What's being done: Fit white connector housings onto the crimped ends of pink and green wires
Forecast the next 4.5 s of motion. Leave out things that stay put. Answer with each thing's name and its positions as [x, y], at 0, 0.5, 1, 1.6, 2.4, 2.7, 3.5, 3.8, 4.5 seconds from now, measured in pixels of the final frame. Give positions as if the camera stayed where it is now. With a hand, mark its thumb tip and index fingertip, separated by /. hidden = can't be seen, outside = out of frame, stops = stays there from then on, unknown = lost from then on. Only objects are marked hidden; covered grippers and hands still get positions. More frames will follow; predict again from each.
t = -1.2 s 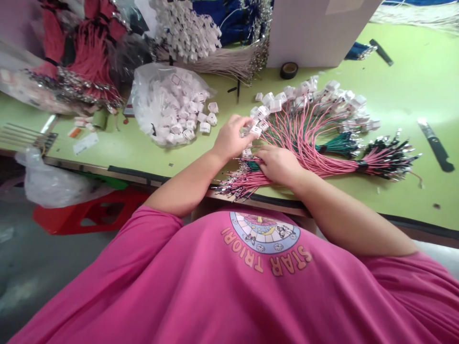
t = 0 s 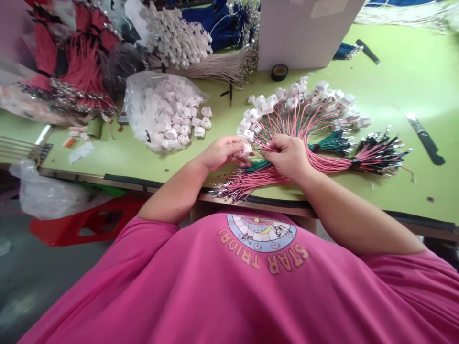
white connector housing: [247, 149] [247, 149] [247, 148] [250, 151] [245, 144] [246, 145] [250, 146] [248, 138] [247, 137]
left hand: [248, 145]/[251, 149] [248, 138]/[252, 145] [252, 153]/[250, 143] [258, 157]/[255, 149] [250, 149]/[248, 141] [252, 150]/[248, 141] [257, 156]/[250, 145] [250, 147]/[250, 138] [248, 125]/[247, 108]
right hand: [262, 151]/[272, 156] [264, 151]/[275, 157] [266, 150]/[277, 156] [261, 151]/[265, 158] [261, 148]/[269, 157] [265, 148]/[270, 157] [261, 150]/[262, 157] [259, 159]/[251, 159] [258, 162]/[260, 165]

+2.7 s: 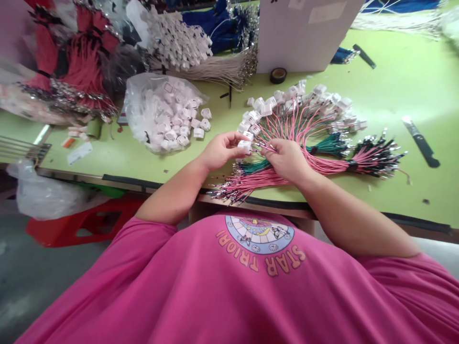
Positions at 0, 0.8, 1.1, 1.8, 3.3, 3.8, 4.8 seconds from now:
left hand: [250, 152]/[247, 142] [255, 157]/[249, 146] [249, 148]/[249, 139] [247, 126]/[246, 110] [250, 150]/[250, 143] [253, 158]/[255, 149] [253, 154]/[250, 151]
right hand: [263, 150]/[268, 158] [260, 151]/[261, 158] [258, 160]/[250, 160] [257, 163]/[259, 167] [265, 149]/[270, 156] [263, 152]/[263, 158] [260, 153]/[267, 160]

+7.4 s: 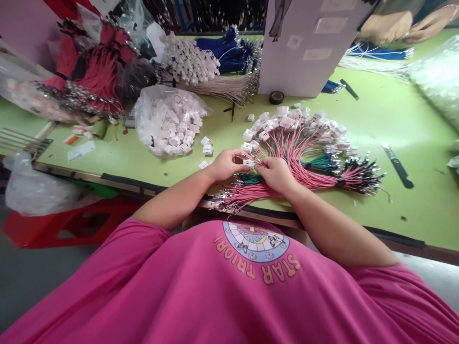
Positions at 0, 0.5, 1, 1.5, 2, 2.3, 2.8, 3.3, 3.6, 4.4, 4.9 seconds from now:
white connector housing: hidden hidden hidden hidden [206, 139] [240, 156] [244, 159] stops
left hand: [252, 171]/[249, 161] [251, 169]/[248, 158] [252, 167]/[248, 159] [238, 160]/[242, 151] [215, 145]/[214, 139] [247, 161]/[246, 154] [246, 156]/[247, 157] [249, 167]/[249, 159] [249, 168]/[250, 159] [249, 163]/[247, 159] [249, 162]/[247, 158]
right hand: [256, 166]/[261, 174] [259, 164]/[259, 171] [256, 164]/[255, 170] [253, 174]/[251, 179] [256, 172]/[250, 173] [258, 164]/[259, 169] [258, 164]/[263, 171] [259, 163]/[268, 171] [258, 165]/[262, 171] [258, 164]/[256, 163] [261, 165]/[266, 171]

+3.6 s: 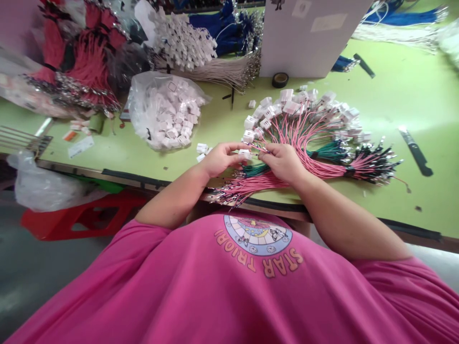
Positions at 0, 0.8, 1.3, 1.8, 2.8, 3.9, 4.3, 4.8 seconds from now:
white connector housing: hidden hidden hidden hidden [212, 150] [246, 151] [251, 158] [244, 147]
left hand: [250, 159]/[251, 150] [250, 153]/[248, 150] [250, 153]/[248, 149] [254, 160]/[252, 150] [217, 157]/[220, 146] [252, 159]/[249, 148] [255, 166]/[253, 155] [250, 153]/[246, 144]
right hand: [260, 156]/[265, 162] [259, 155]/[258, 154] [263, 155]/[268, 162] [257, 157]/[264, 164] [258, 163]/[253, 164] [262, 153]/[264, 159] [259, 155]/[262, 161] [264, 153]/[256, 154]

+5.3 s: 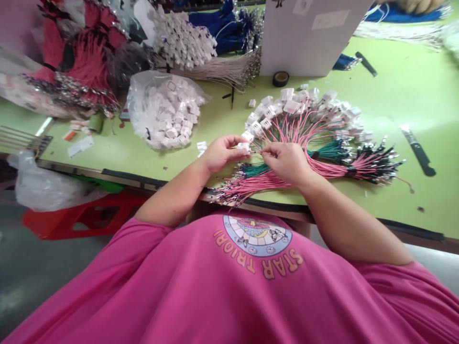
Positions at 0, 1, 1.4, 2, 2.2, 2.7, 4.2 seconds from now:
white connector housing: [202, 146] [202, 146] [205, 150] [243, 158] [246, 152] stops
left hand: [249, 153]/[245, 144] [238, 146]/[238, 128] [208, 156]/[208, 143] [248, 169]/[252, 154] [252, 163]/[252, 148] [250, 160]/[249, 151] [249, 157]/[246, 150]
right hand: [264, 153]/[259, 155] [256, 163]/[253, 167] [254, 165]/[248, 163] [260, 155]/[255, 157] [259, 155]/[254, 158] [261, 159]/[257, 162] [263, 165]/[262, 163]

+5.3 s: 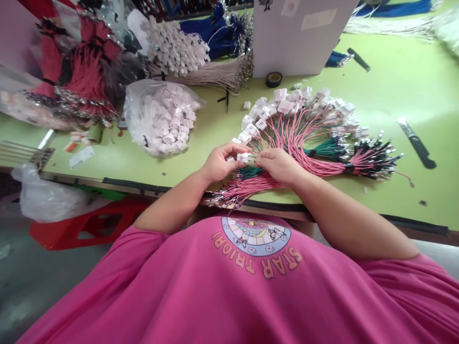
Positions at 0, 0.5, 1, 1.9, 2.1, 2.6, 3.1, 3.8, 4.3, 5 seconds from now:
white connector housing: [244, 158] [244, 156] [247, 159] [249, 136] hidden hidden hidden hidden hidden hidden
white connector housing: hidden hidden hidden hidden [222, 146] [241, 154] stops
left hand: [249, 167]/[246, 156] [251, 163]/[248, 151] [255, 168]/[252, 156] [249, 148]/[253, 133] [230, 158]/[233, 143] [240, 151]/[244, 150] [246, 163]/[245, 153] [248, 165]/[246, 154] [247, 157]/[244, 145] [244, 157]/[245, 149]
right hand: [255, 161]/[258, 169] [259, 158]/[257, 164] [255, 159]/[253, 166] [257, 169]/[253, 172] [258, 164]/[251, 164] [254, 156]/[250, 160] [255, 157]/[253, 163] [253, 158]/[250, 163] [238, 185]/[243, 190] [256, 159]/[255, 165]

